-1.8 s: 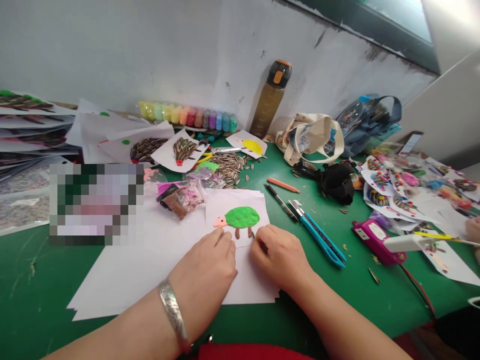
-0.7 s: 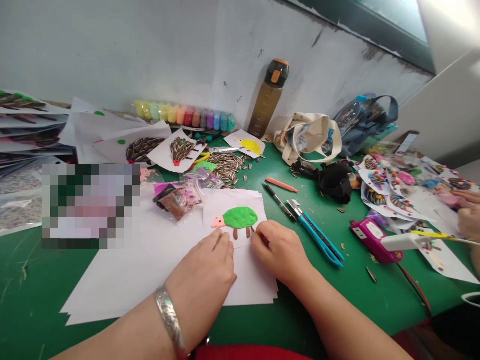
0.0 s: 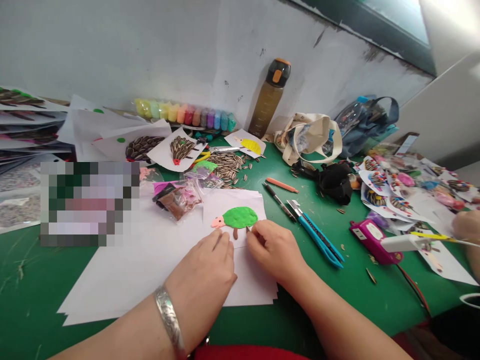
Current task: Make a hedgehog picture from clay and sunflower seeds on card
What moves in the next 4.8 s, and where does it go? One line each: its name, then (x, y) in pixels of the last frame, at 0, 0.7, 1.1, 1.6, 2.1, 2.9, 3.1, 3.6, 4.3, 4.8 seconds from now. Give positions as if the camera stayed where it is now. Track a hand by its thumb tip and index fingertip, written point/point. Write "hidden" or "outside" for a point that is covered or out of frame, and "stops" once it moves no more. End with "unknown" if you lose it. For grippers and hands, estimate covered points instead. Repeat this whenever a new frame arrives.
sunflower seed: (247, 229) (247, 230) (247, 230) (240, 233) (238, 234) (239, 235) (234, 236) (233, 237) (234, 234) (240, 235)
left hand: (233, 267)/(233, 252) (232, 268)/(231, 259) (232, 267)/(230, 260) (236, 268)/(236, 255) (234, 267)/(232, 259) (234, 268)/(234, 255) (233, 270)/(233, 254) (226, 276)/(231, 264) (231, 279)/(230, 260) (234, 271)/(237, 252)
right hand: (254, 234)/(259, 245) (253, 235)/(258, 246) (252, 235)/(258, 246) (245, 235)/(251, 249) (242, 235)/(249, 249) (245, 239)/(249, 252) (240, 240)/(245, 253) (239, 241)/(243, 255) (240, 237)/(243, 250) (247, 239)/(251, 252)

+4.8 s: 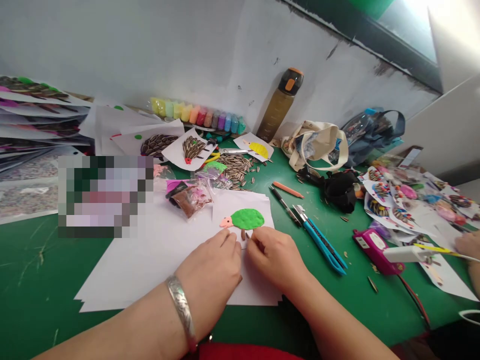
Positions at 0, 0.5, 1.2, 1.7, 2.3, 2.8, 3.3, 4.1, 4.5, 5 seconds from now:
sunflower seed: (247, 235) (244, 237) (243, 236) (243, 238) (244, 233) (258, 227) (253, 261) (261, 236) (260, 237) (255, 237)
left hand: (242, 270)/(245, 252) (240, 263)/(237, 257) (240, 262)/(236, 260) (242, 261)/(237, 263) (241, 263)/(241, 256) (240, 263)/(241, 258) (246, 260)/(246, 271) (243, 257)/(240, 258) (243, 260)/(240, 262) (244, 260)/(241, 262)
right hand: (254, 240)/(258, 253) (252, 241)/(254, 254) (250, 239)/(254, 254) (250, 243)/(254, 256) (250, 236)/(256, 249) (263, 233)/(268, 246) (259, 264)/(266, 281) (270, 238)/(269, 250) (265, 240)/(268, 255) (260, 241)/(264, 256)

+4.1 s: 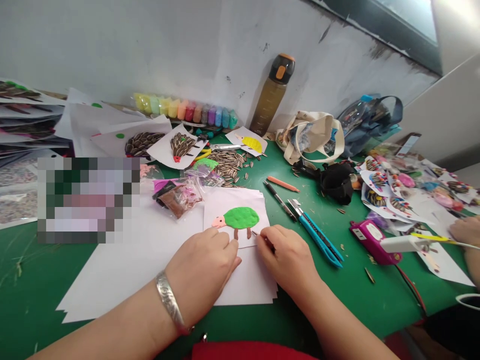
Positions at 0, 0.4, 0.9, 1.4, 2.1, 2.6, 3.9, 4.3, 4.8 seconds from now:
right hand: (263, 236)/(263, 248) (259, 238)/(262, 253) (254, 239)/(258, 254) (255, 238)/(259, 253) (256, 235)/(264, 250) (256, 235)/(263, 250) (258, 239)/(262, 251) stops

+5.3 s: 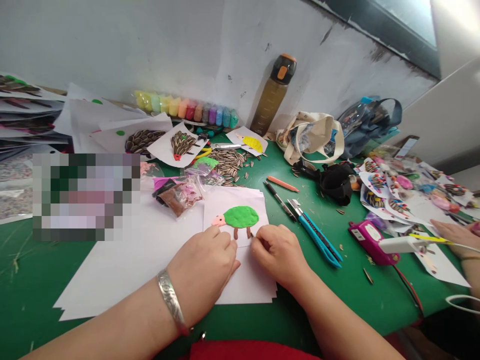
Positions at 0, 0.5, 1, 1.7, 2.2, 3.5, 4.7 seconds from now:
sunflower seed: (252, 235) (251, 235) (250, 232) (253, 234) (250, 239) (240, 234) (252, 238)
right hand: (259, 240)/(267, 251) (259, 239)/(267, 250) (256, 236)/(264, 249) (258, 238)/(265, 251) (256, 243)/(262, 256) (247, 236)/(253, 252) (257, 242)/(265, 257)

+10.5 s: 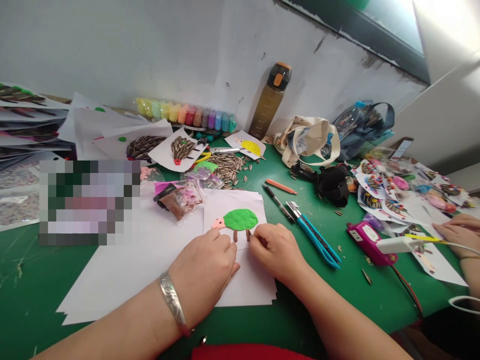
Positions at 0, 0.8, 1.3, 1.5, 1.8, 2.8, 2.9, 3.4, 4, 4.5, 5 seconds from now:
sunflower seed: (251, 233) (252, 231) (253, 237) (251, 238) (251, 237) (251, 242) (250, 242) (239, 245) (238, 246) (259, 221) (267, 212)
left hand: (235, 262)/(233, 262) (235, 260)/(232, 262) (236, 261)/(233, 262) (235, 262)/(233, 262) (234, 262)/(233, 263) (234, 261)/(233, 264) (234, 263)/(233, 263) (232, 266)/(230, 270) (232, 266)/(230, 271) (231, 270)/(228, 272) (214, 225)/(210, 225)
right hand: (257, 238)/(264, 249) (258, 238)/(266, 248) (259, 243)/(267, 253) (259, 243)/(266, 253) (258, 243)/(266, 253) (259, 247)/(267, 258) (255, 246)/(263, 258) (246, 248)/(251, 260) (245, 249)/(251, 260) (264, 227)/(264, 237) (271, 219)/(272, 229)

